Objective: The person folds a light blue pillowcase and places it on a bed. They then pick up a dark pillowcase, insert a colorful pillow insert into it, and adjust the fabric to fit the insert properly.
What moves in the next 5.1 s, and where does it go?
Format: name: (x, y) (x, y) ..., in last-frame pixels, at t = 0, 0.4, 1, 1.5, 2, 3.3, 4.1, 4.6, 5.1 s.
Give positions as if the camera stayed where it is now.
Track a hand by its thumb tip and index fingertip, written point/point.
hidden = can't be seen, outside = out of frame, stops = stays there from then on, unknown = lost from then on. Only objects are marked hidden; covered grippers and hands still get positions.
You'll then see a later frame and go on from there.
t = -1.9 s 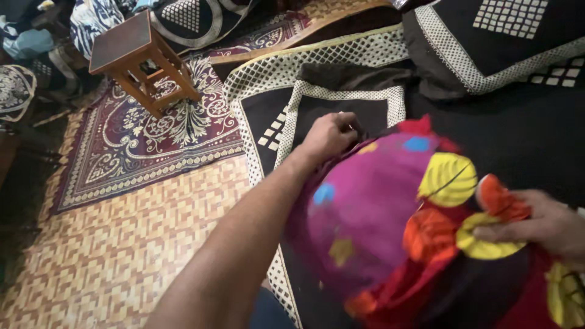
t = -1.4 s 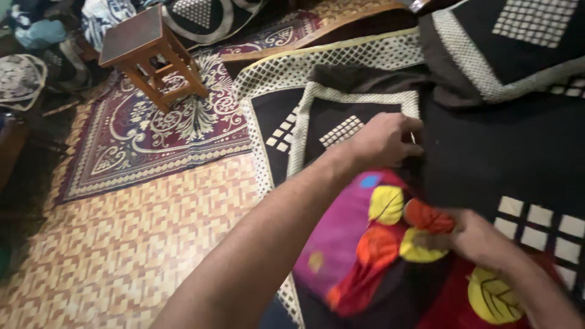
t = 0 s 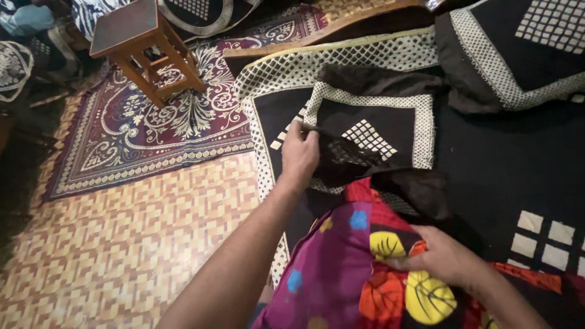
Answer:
colorful leaf-patterned pillow insert: (388, 279) (387, 277) (386, 277) (437, 250) (437, 241) (413, 262) (423, 255) (424, 253) (437, 248)
dark pillowcase with white patterned border: (370, 142) (364, 140) (365, 136) (368, 125) (377, 122) (371, 130) (391, 134) (387, 129) (385, 127)
left hand: (314, 132)/(312, 130) (337, 169)/(327, 150) (343, 169)/(345, 161) (338, 164)/(342, 153) (338, 167)/(344, 161) (407, 175)/(421, 164) (328, 167)/(328, 152) (329, 172)/(325, 165) (349, 159)/(353, 148)
right hand: (386, 263)/(382, 247) (401, 283)/(393, 253) (389, 237)/(375, 218) (449, 188)/(436, 185) (460, 185)/(475, 169) (419, 201)/(460, 188) (457, 193)/(456, 179) (436, 190)/(468, 176) (381, 206)/(397, 165)

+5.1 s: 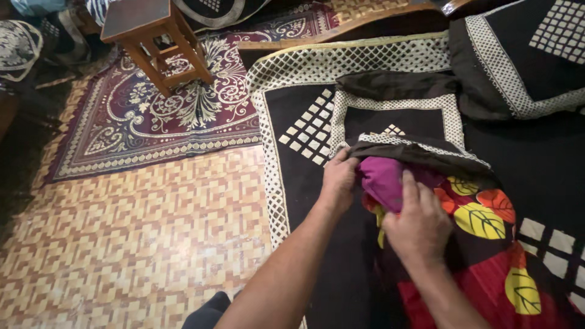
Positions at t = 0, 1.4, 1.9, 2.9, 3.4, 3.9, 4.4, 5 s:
colorful leaf-patterned pillow insert: (448, 251) (445, 238) (446, 232) (448, 250) (454, 251) (454, 243) (454, 248) (445, 254)
dark pillowcase with white patterned border: (400, 130) (398, 122) (394, 115) (392, 126) (399, 131) (399, 129) (399, 130) (409, 125)
left hand: (361, 159)/(366, 149) (400, 184)/(405, 155) (378, 156)/(379, 146) (387, 155)/(390, 151) (372, 168)/(364, 159) (407, 183)/(404, 173) (378, 205)/(373, 196) (431, 189)/(425, 173)
right hand: (393, 207)/(412, 168) (417, 201)/(446, 168) (433, 178)/(444, 174) (368, 201)/(380, 169) (383, 193)/(396, 163) (400, 166)/(405, 168) (385, 207)/(396, 196) (465, 199)/(462, 198)

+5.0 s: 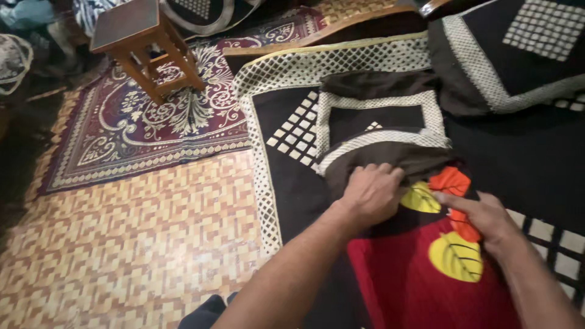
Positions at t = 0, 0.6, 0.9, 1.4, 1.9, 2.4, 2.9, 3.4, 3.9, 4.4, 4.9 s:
colorful leaf-patterned pillow insert: (425, 251) (408, 257) (406, 262) (418, 256) (419, 256) (430, 251) (437, 250) (420, 255) (419, 260) (410, 260) (402, 260)
dark pillowcase with white patterned border: (382, 128) (374, 131) (382, 138) (395, 136) (393, 135) (391, 137) (392, 147) (385, 150) (384, 151) (376, 147) (394, 160)
left hand: (405, 189)/(400, 173) (423, 167)/(438, 152) (446, 209)/(465, 191) (354, 185)/(354, 164) (322, 183)/(325, 168) (347, 195)/(356, 178) (373, 234)/(376, 227) (392, 237)/(372, 213) (443, 220)/(441, 185) (434, 190)/(442, 167) (465, 244)/(471, 230)
right hand: (440, 197)/(439, 197) (413, 202)/(432, 186) (419, 199)/(430, 189) (457, 193)/(458, 189) (390, 218)/(418, 200) (375, 201)/(383, 197) (372, 183)/(378, 177) (415, 229)/(424, 219) (449, 215)/(446, 203) (427, 216)/(438, 194) (431, 214)/(440, 207)

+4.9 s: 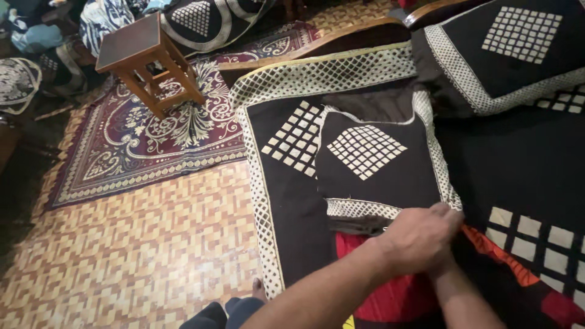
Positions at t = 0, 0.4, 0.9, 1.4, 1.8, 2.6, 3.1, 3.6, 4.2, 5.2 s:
colorful leaf-patterned pillow insert: (398, 256) (403, 248) (403, 247) (412, 245) (410, 246) (399, 246) (391, 249) (387, 251) (373, 248) (383, 246)
dark pillowcase with white patterned border: (379, 157) (382, 156) (376, 152) (376, 150) (381, 146) (372, 154) (365, 153) (363, 154) (346, 152) (363, 156)
left hand: (449, 233)/(454, 220) (357, 223)/(363, 195) (320, 218)/(318, 201) (320, 219)/(325, 207) (337, 215)/(345, 205) (333, 237)/(331, 216) (403, 217)/(419, 195) (411, 216)/(430, 182) (415, 190)/(425, 179) (332, 216)/(334, 190)
right hand: (423, 209)/(432, 202) (427, 222)/(442, 208) (349, 233)/(371, 226) (346, 226)/(363, 212) (390, 200)/(391, 207) (359, 211)/(359, 202) (431, 219)/(448, 210) (423, 220)/(426, 211) (381, 196)/(395, 176) (414, 220)/(419, 218)

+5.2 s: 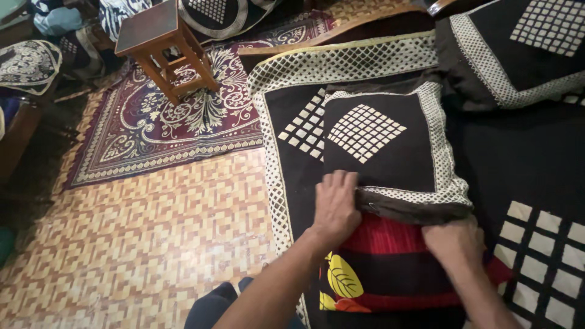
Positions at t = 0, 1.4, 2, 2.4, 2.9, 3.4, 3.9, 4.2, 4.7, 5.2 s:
colorful leaf-patterned pillow insert: (398, 238) (395, 227) (376, 190) (380, 176) (387, 200) (377, 211) (369, 222) (365, 224) (357, 222) (368, 239)
dark pillowcase with white patterned border: (384, 146) (391, 132) (388, 101) (382, 101) (380, 118) (378, 121) (368, 126) (370, 124) (382, 131) (384, 145)
left hand: (349, 204)/(353, 178) (358, 200)/(349, 191) (347, 164)/(347, 155) (346, 175)/(350, 166) (325, 184)/(319, 183) (363, 185)/(368, 161) (395, 189)/(406, 179) (408, 181)/(415, 175) (451, 227)/(457, 221) (413, 231)/(425, 211)
right hand: (431, 214)/(437, 212) (399, 194)/(412, 190) (392, 154)/(401, 153) (406, 135)/(412, 126) (339, 179)/(361, 156) (425, 194)/(440, 179) (410, 198)/(402, 191) (389, 209)/(395, 183) (430, 197)/(439, 201) (443, 228)/(444, 235)

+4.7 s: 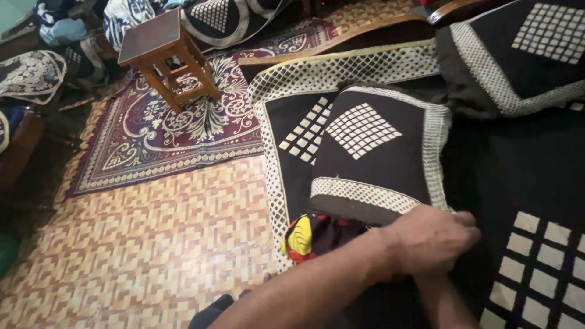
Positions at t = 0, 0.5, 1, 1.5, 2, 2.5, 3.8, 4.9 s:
colorful leaf-patterned pillow insert: (356, 242) (369, 256) (364, 258) (364, 258) (378, 259) (376, 264) (373, 267) (377, 258)
dark pillowcase with white patterned border: (379, 148) (382, 160) (380, 158) (377, 162) (409, 172) (396, 168) (406, 173) (403, 174)
left hand: (453, 246)/(458, 239) (413, 250)/(425, 228) (405, 244)/(410, 219) (422, 239)/(409, 221) (360, 174)/(336, 164) (331, 171)/(336, 177) (367, 147)/(340, 152) (401, 197)/(400, 146)
right hand: (430, 214)/(439, 218) (445, 243)/(446, 250) (444, 227)/(438, 199) (434, 160)/(436, 168) (482, 189)/(484, 197) (452, 180)/(454, 181) (470, 167)/(459, 184) (470, 126)/(489, 129)

